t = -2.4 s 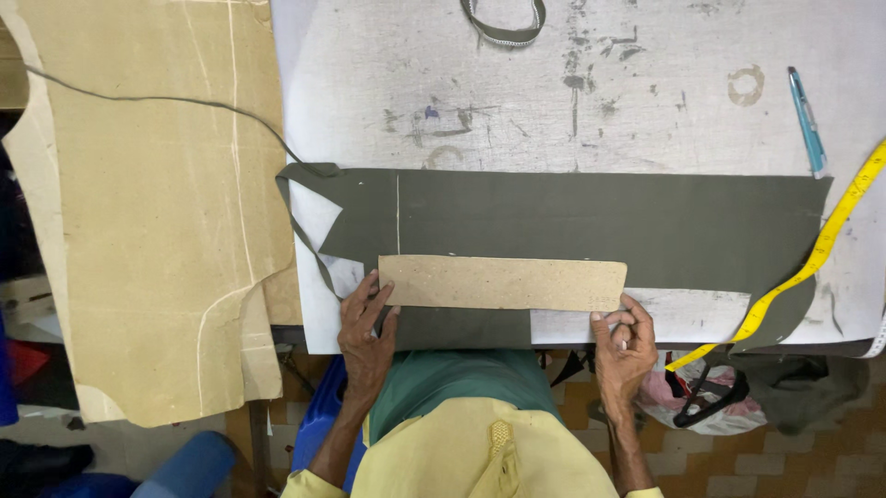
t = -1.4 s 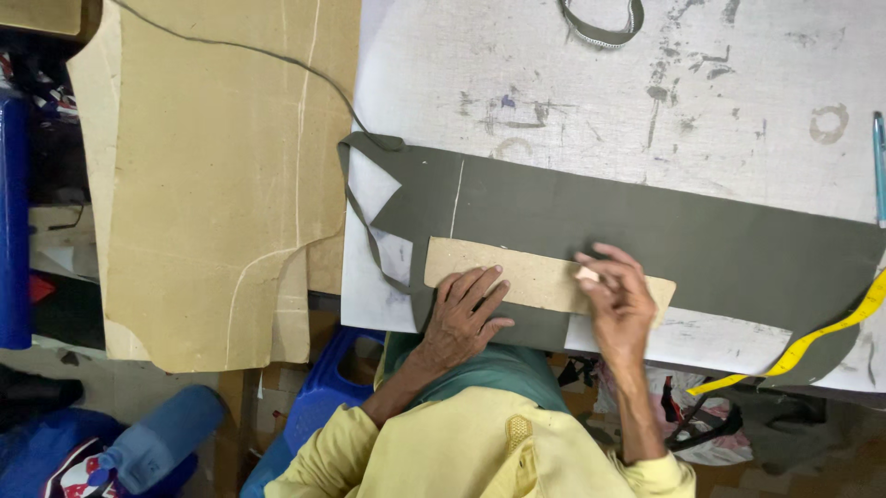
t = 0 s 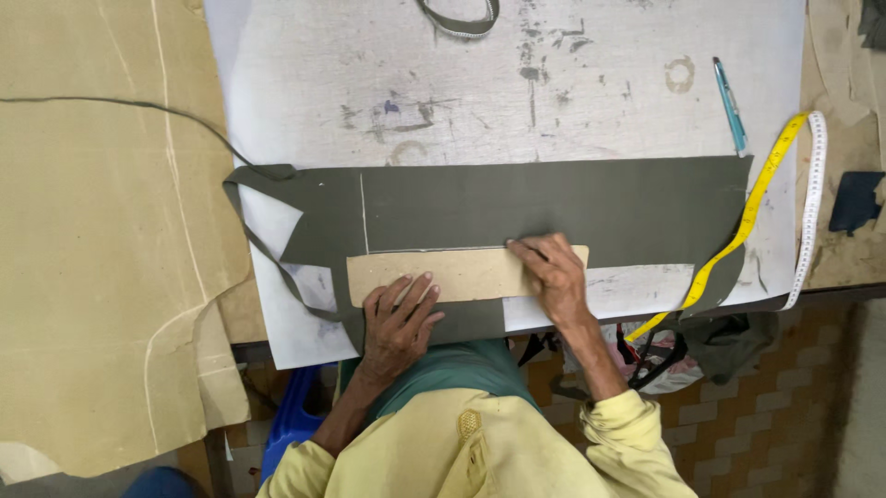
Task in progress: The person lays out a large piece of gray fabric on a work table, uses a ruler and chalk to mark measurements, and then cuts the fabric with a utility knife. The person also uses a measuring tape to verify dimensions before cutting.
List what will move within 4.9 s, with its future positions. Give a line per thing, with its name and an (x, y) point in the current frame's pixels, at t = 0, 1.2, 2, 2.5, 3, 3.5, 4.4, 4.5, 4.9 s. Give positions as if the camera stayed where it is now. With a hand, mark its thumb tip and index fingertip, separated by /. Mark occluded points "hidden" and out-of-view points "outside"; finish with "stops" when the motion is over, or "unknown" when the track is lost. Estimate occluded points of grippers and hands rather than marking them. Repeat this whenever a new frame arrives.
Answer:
tan cardboard ruler strip: (467, 274) (465, 270) (520, 274) (686, 253) (686, 255) (686, 252) (686, 258) (684, 256) (676, 251)
small tailor's chalk: (509, 243) (859, 325) (643, 305) (781, 283) (767, 287) (772, 283) (607, 235) (600, 233) (595, 229)
yellow measuring tape: (755, 208) (795, 252) hidden hidden hidden hidden hidden hidden hidden
left hand: (440, 315)/(436, 288) (371, 290)/(343, 270) (417, 306)/(397, 292) (606, 284)/(589, 265) (598, 291)/(596, 270) (603, 288)/(602, 267) (632, 307)/(627, 275) (630, 307)/(626, 276) (626, 302)/(621, 276)
right hand: (529, 254)/(511, 245) (874, 324)/(873, 315) (643, 311)/(646, 308) (776, 284)/(775, 278) (765, 287)/(763, 282) (770, 284)/(767, 281) (620, 242)/(616, 232) (610, 241)/(605, 230) (608, 235)/(602, 226)

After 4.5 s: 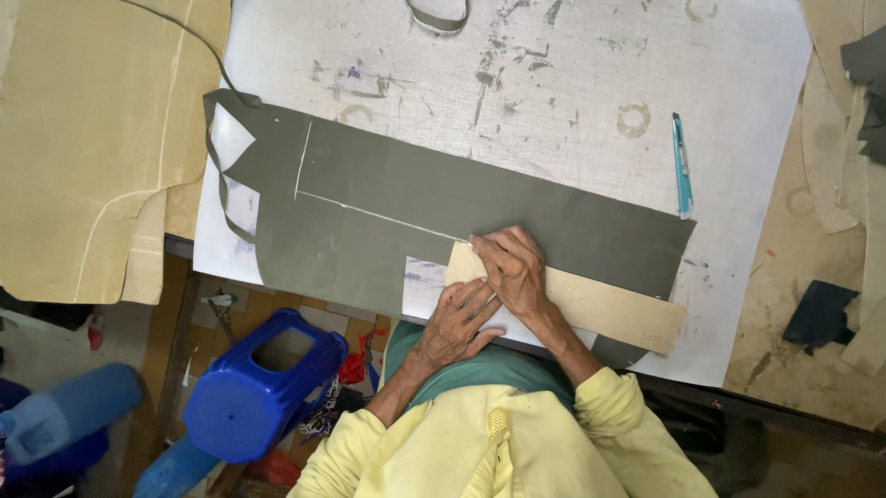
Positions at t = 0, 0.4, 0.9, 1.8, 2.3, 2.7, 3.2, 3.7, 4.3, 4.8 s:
tan cardboard ruler strip: (568, 297) (565, 291) (561, 290) (597, 284) (612, 259) (656, 232) (657, 237) (659, 236) (664, 230) (646, 200)
small tailor's chalk: (471, 239) (465, 236) (658, 292) hidden hidden hidden (734, 241) (664, 228) (653, 241) hidden
left hand: (502, 333)/(501, 297) (502, 328)/(501, 298) (505, 322)/(508, 292) (579, 254)/(602, 249) (635, 281)/(611, 232) (662, 240)/(664, 201) (658, 250)/(668, 215) (664, 257)/(669, 216) (670, 254)/(676, 213) (650, 199)/(650, 179)
right hand: (480, 251)/(475, 238) (480, 245)/(473, 233) (678, 294)/(675, 286) (676, 346)/(679, 351) (651, 358)/(623, 357) (759, 259)/(762, 260) (759, 240)/(770, 230) (702, 233)/(709, 222) (687, 246)/(688, 237) (768, 246)/(790, 231)

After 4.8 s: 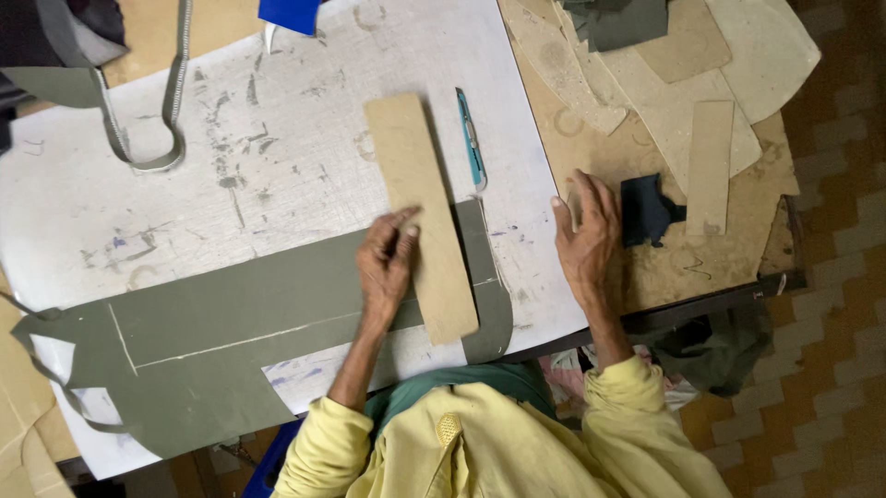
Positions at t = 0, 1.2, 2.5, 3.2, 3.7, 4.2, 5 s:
tan cardboard ruler strip: (422, 219) (239, 91) stops
teal utility knife: (471, 140) (483, 218) (525, 256) (394, 329) (324, 323) (366, 311) (523, 278)
left hand: (412, 225)/(408, 202) (442, 250)/(456, 213) (461, 262)/(461, 223) (255, 369)/(227, 347) (252, 361)/(221, 339) (253, 359)/(225, 337) (363, 334)/(342, 298)
right hand: (549, 201)/(562, 176) (475, 221)/(480, 210) (516, 279)/(518, 269) (348, 345)/(316, 344) (260, 348)/(237, 344) (299, 336)/(290, 332) (472, 291)/(459, 288)

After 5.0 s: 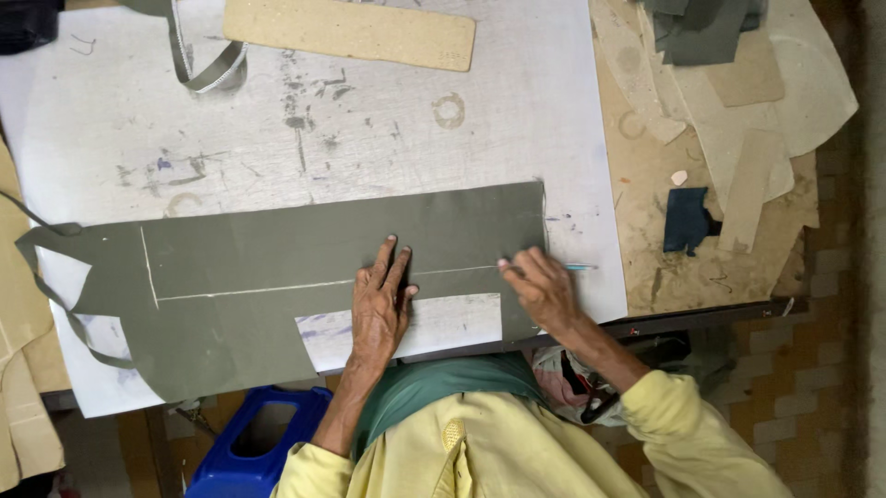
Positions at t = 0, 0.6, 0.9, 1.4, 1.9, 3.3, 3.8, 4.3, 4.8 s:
teal utility knife: (556, 267) (566, 290) (636, 265) (217, 234) (383, 150) (350, 267) (361, 256) stops
rectangular gray fabric piece: hidden hidden hidden hidden hidden (297, 256) (281, 242) (280, 246) (295, 243)
left hand: (415, 289)/(404, 250) (423, 274)/(412, 239) (396, 289)/(383, 259) (164, 326)/(102, 330) (169, 313)/(138, 311) (232, 297)/(221, 284) (192, 285)/(164, 278) (193, 285)/(166, 282) (177, 325)/(158, 317)
right hand: (516, 268)/(505, 264) (550, 290)/(563, 280) (611, 268)/(622, 256) (252, 243)/(187, 249) (378, 158)/(391, 151) (333, 266)/(319, 248) (351, 260)/(336, 236) (343, 267)/(336, 236) (343, 263)/(336, 232)

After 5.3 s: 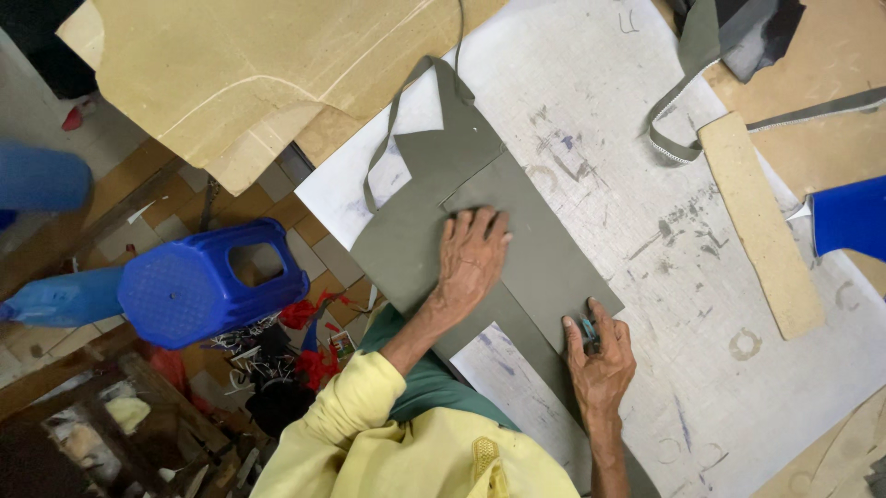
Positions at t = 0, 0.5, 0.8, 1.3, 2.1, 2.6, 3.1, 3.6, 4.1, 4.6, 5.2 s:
teal utility knife: (588, 331) (597, 333) (685, 275) (463, 181) (630, 100) (451, 265) (386, 255) (467, 325) (478, 328) (610, 382) (760, 422)
rectangular gray fabric piece: (534, 252) (532, 250) (501, 272) (501, 272) (501, 272) (501, 272) (501, 272) (501, 272) (501, 272) (501, 272) (560, 282)
left hand: (506, 239)/(504, 213) (495, 239)/(490, 212) (482, 244)/(466, 214) (450, 235)/(426, 205) (451, 240)/(428, 208) (420, 258)/(443, 242) (420, 263)/(435, 246) (429, 251)/(430, 246) (454, 298)/(461, 257) (459, 290)/(466, 244) (485, 289)/(461, 228)
right hand: (568, 322)/(593, 301) (588, 333)/(602, 309) (680, 284)/(682, 259) (499, 222)/(457, 218) (603, 140)/(586, 132) (489, 269)/(482, 252) (436, 272)/(430, 262) (494, 328)/(496, 329) (506, 332)/(499, 320) (618, 383)/(623, 364) (595, 323)/(608, 312)

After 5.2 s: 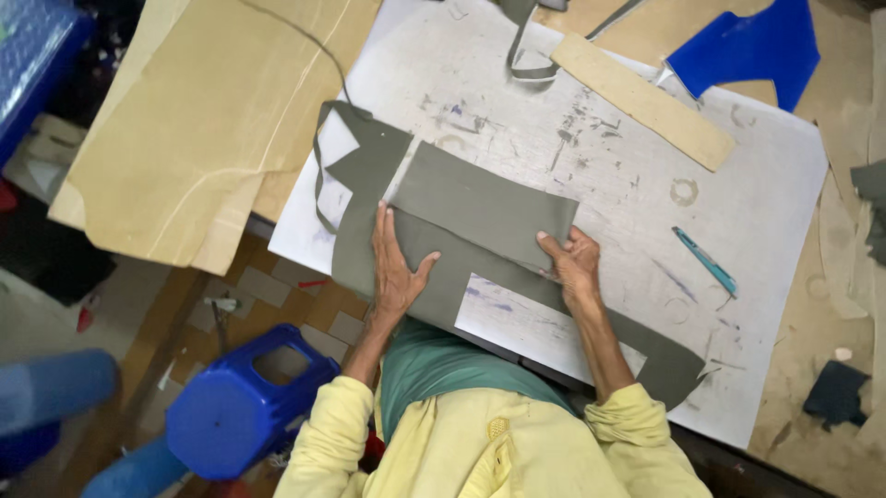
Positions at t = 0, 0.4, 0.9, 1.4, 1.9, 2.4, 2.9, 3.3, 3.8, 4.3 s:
large gray fabric: (429, 270) (426, 263) (432, 224) (501, 214) (513, 204) (502, 213) (516, 191) stops
rectangular gray fabric piece: (485, 210) (688, 190) (668, 199) (668, 199) (668, 199) (668, 199) (669, 206) (626, 211) (480, 255) (500, 223)
left hand: (437, 253)/(387, 210) (383, 243)/(357, 209) (398, 130)/(378, 125) (396, 176)/(391, 151) (344, 199)/(335, 198) (371, 177)/(365, 146) (563, 282)/(564, 234) (542, 279)/(544, 221) (410, 239)/(410, 224) (412, 180)/(422, 162)
right hand: (544, 236)/(555, 225) (706, 261)/(742, 262) (666, 328)/(667, 331) (649, 418)/(654, 417) (566, 250)/(587, 251) (597, 272)/(599, 277) (696, 236)/(708, 231) (608, 286)/(606, 278) (546, 294)/(555, 291) (548, 286)/(551, 279)

